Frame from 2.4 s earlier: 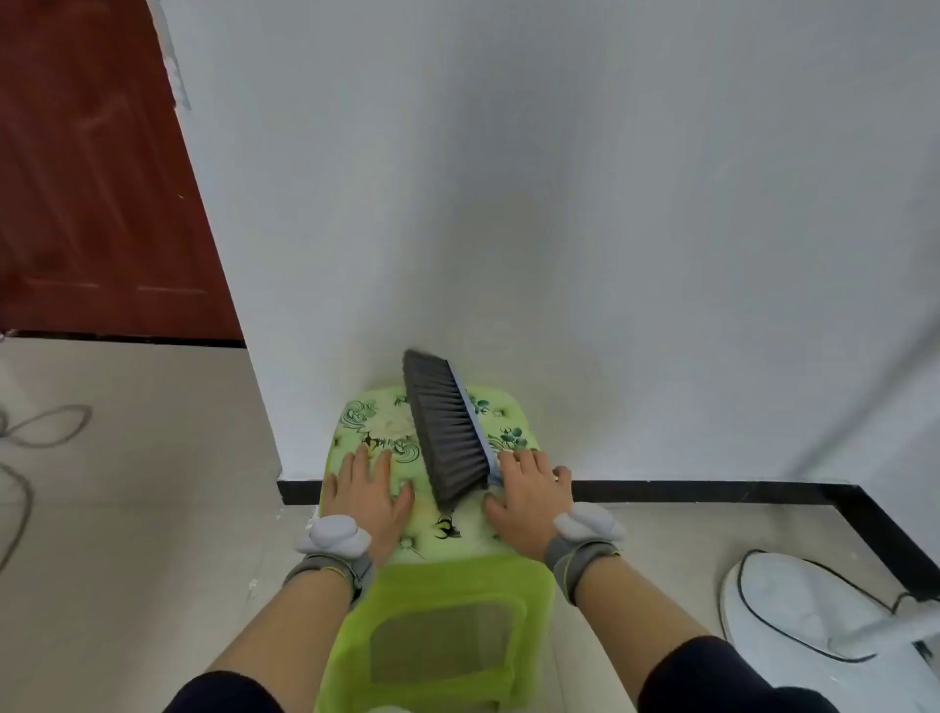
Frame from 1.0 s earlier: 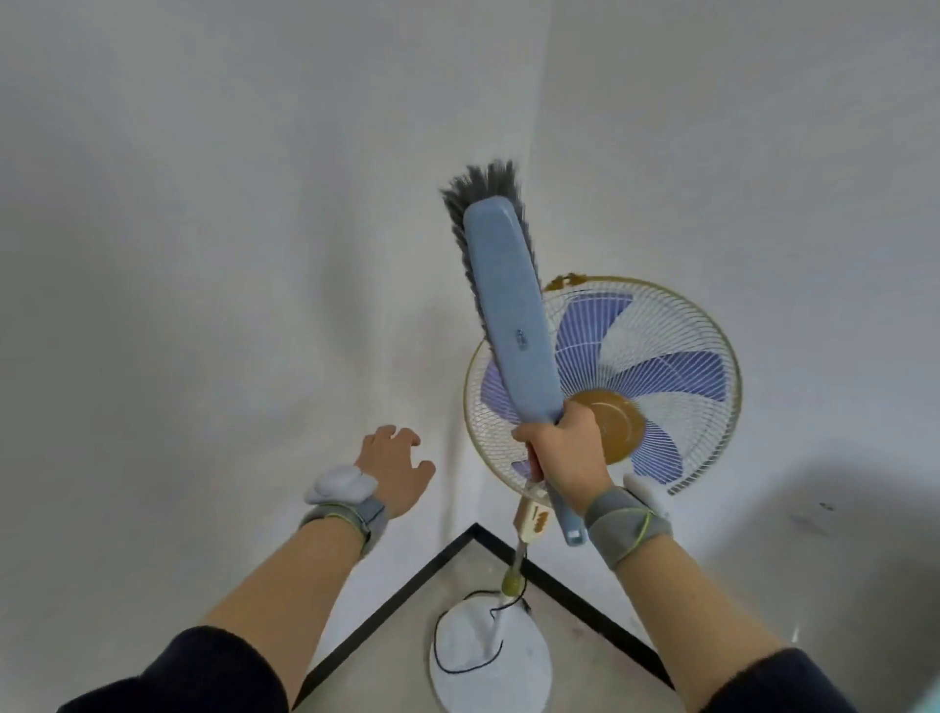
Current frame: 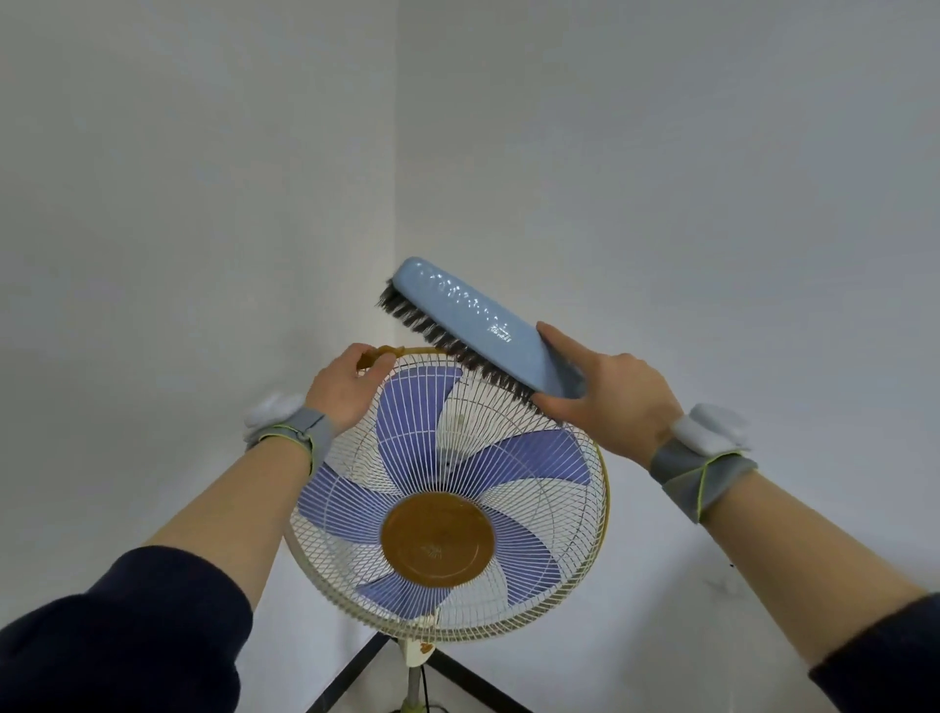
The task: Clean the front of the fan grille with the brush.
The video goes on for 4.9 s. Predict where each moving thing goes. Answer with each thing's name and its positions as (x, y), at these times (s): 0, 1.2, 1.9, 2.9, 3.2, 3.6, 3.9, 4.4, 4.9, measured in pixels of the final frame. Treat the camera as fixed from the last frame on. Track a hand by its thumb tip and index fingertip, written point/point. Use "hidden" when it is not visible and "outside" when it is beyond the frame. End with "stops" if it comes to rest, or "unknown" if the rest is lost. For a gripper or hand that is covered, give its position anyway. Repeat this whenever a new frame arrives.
blue hand brush with grey bristles: (496, 338) (499, 498) (519, 385) (486, 508) (536, 362) (531, 429) (507, 487) (500, 416) (500, 455)
left hand: (390, 352)/(381, 355) (411, 348)/(412, 355) (402, 349)/(402, 355) (403, 350)/(401, 355) (405, 351)/(404, 357) (405, 347)/(406, 354) (409, 347)/(409, 355) (403, 355)/(406, 351) (403, 356)/(401, 353)
right hand: (534, 387)/(543, 313) (557, 562)/(545, 476) (552, 436)/(563, 364) (550, 548)/(538, 475) (577, 430)/(600, 357) (557, 502)/(588, 430) (552, 553)/(564, 478) (540, 469)/(552, 394) (545, 512)/(554, 426)

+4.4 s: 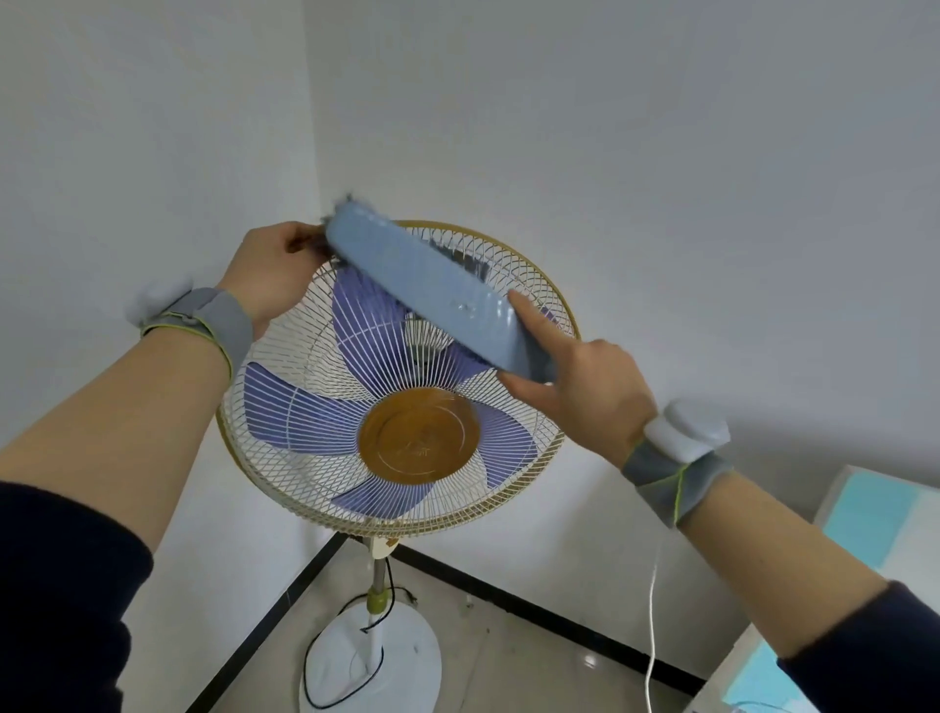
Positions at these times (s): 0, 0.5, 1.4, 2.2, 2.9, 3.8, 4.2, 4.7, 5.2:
blue hand brush with grey bristles: (458, 303) (461, 348) (313, 312) (336, 272) (391, 387) (422, 418) (399, 299) (459, 383) (520, 290)
left hand: (330, 235)/(333, 231) (329, 234)/(327, 233) (214, 346)/(213, 331) (234, 324)/(233, 328) (242, 313)/(239, 323) stops
right hand: (504, 365)/(519, 277) (511, 411)/(522, 314) (373, 332)/(334, 240) (408, 301)/(377, 197) (460, 414)/(428, 322) (489, 438)/(454, 356) (465, 349)/(461, 254) (520, 432)/(515, 343) (524, 375)/(564, 303)

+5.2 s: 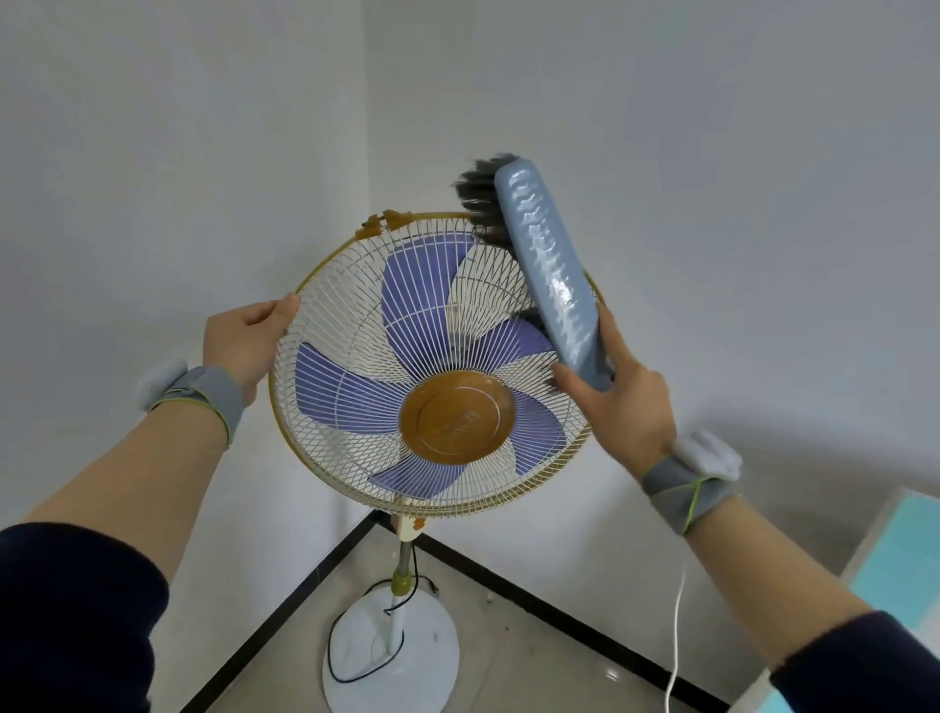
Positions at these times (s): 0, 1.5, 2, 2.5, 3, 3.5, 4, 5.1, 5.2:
blue hand brush with grey bristles: (555, 282) (519, 372) (494, 252) (458, 381) (430, 304) (440, 350) (411, 420) (347, 496) (360, 480)
left hand: (298, 292)/(294, 299) (274, 295)/(272, 306) (282, 297)/(280, 307) (285, 294)/(281, 305) (293, 291)/(288, 301) (301, 304)/(297, 311) (287, 305)/(288, 316) (306, 467)/(316, 468) (299, 447)/(325, 463)
right hand: (555, 366)/(598, 297) (530, 449)/(570, 395) (532, 323)/(565, 233) (514, 443)/(518, 358) (502, 339)/(478, 260) (515, 376)/(490, 295) (471, 427)/(428, 354) (382, 564)/(420, 518) (391, 555)/(430, 507)

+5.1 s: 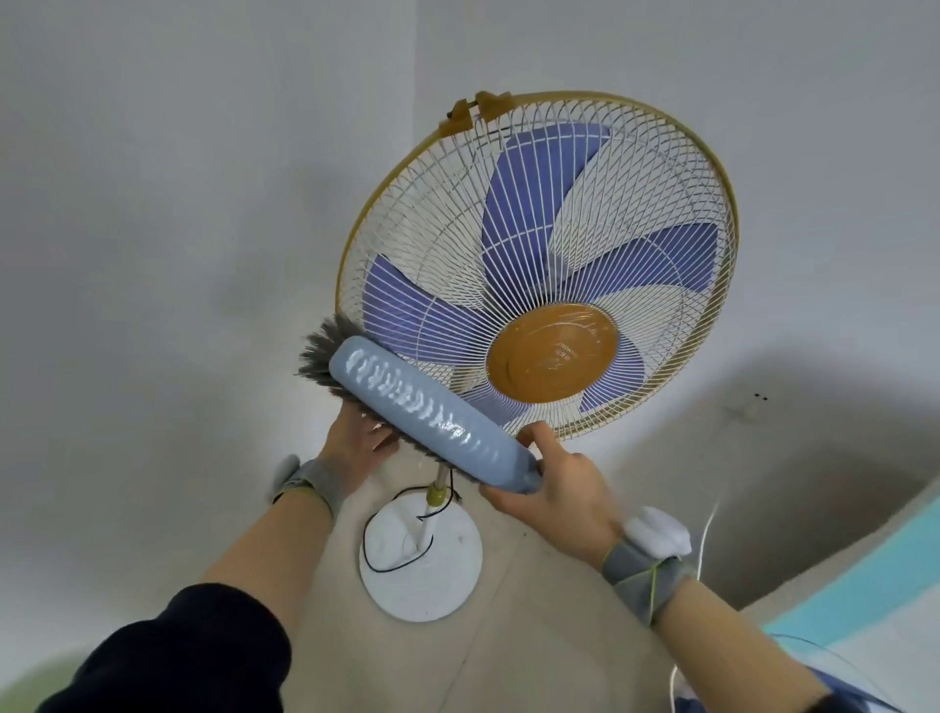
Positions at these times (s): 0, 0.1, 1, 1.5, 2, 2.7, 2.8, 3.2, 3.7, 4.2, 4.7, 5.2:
blue hand brush with grey bristles: (438, 420) (452, 405) (598, 303) (526, 395) (538, 411) (467, 396) (457, 430) (461, 358) (450, 417) (431, 363) (418, 370) (437, 357)
left hand: (382, 388)/(387, 388) (380, 367)/(396, 383) (454, 403)/(468, 410) (446, 405)/(465, 415) (448, 407)/(470, 414) (450, 419)/(471, 414) (444, 435)/(463, 422) (426, 408)/(458, 411) (458, 421)/(474, 424) (422, 414)/(453, 407) (438, 411)/(460, 408) (428, 404)/(454, 407)
right hand: (480, 491)/(514, 446) (490, 482)/(525, 436) (626, 384)/(659, 344) (596, 410)/(599, 385) (594, 444)/(596, 435) (522, 438)/(506, 383) (516, 458)/(499, 402) (520, 399)/(509, 342) (498, 444)/(476, 398) (497, 422)/(472, 365) (488, 400)/(461, 350) (489, 389)/(469, 327)

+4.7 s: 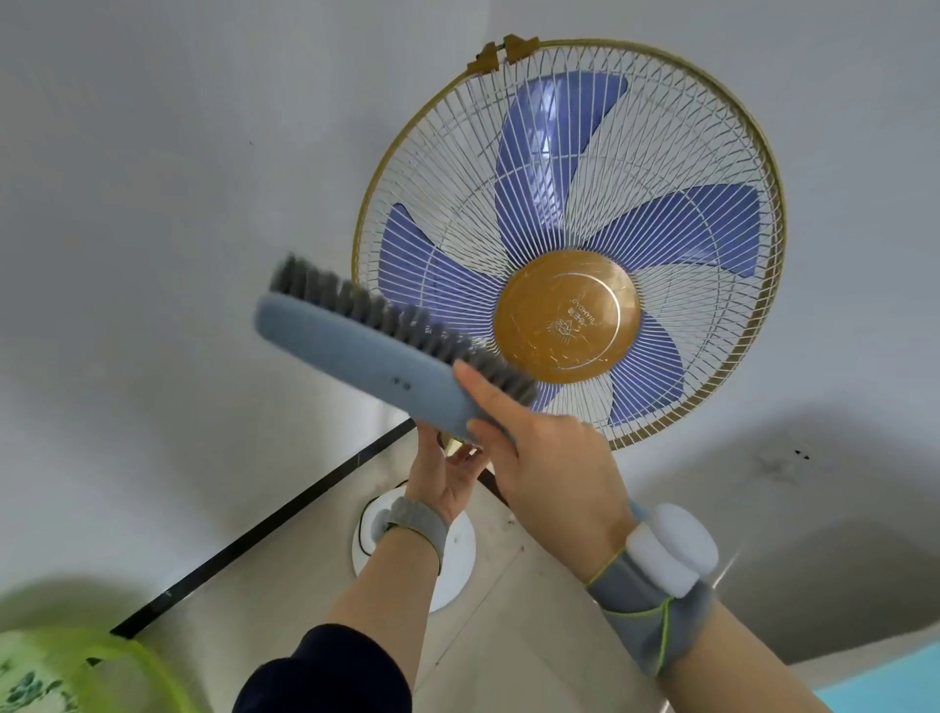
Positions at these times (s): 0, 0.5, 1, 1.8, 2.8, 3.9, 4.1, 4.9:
blue hand brush with grey bristles: (405, 360) (432, 350) (439, 376) (500, 432) (530, 451) (717, 345) (715, 345) (786, 386)
left hand: (438, 407)/(464, 407) (428, 398)/(458, 406) (421, 401)/(449, 404) (461, 412)/(470, 414) (459, 418)/(478, 425) (434, 401)/(471, 410) (442, 401)/(471, 410) (453, 394)/(469, 407)
right hand: (475, 406)/(456, 346) (482, 393)/(471, 323) (513, 434)/(498, 378) (572, 472)/(559, 435) (596, 481)/(582, 444) (649, 444)/(664, 454) (638, 408)/(635, 439) (690, 428)/(688, 462)

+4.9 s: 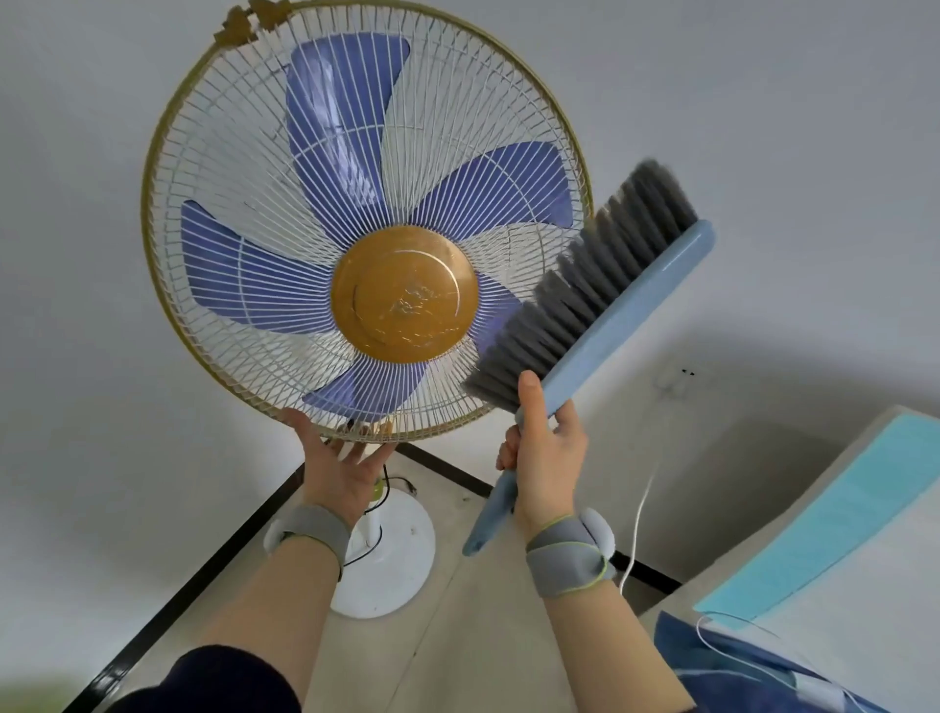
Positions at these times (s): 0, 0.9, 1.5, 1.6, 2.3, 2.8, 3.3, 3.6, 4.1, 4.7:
blue hand brush with grey bristles: (595, 316) (601, 310) (543, 365) (557, 371) (542, 355) (602, 294) (527, 301) (550, 328) (616, 369) (514, 386)
left hand: (290, 397)/(340, 404) (280, 404)/(334, 410) (265, 410)/(324, 410) (272, 412)/(329, 413) (269, 415)/(322, 412) (275, 411)/(333, 413) (269, 409)/(324, 412) (278, 407)/(326, 411) (274, 419)/(321, 413) (266, 419)/(312, 412)
right hand: (520, 377)/(527, 409) (506, 386)/(519, 411) (478, 407)/(478, 430) (493, 407)/(490, 434) (483, 397)/(478, 424) (509, 377)/(516, 409) (478, 373)/(498, 396) (497, 387)/(511, 415) (537, 403)/(526, 439) (445, 422)/(445, 444)

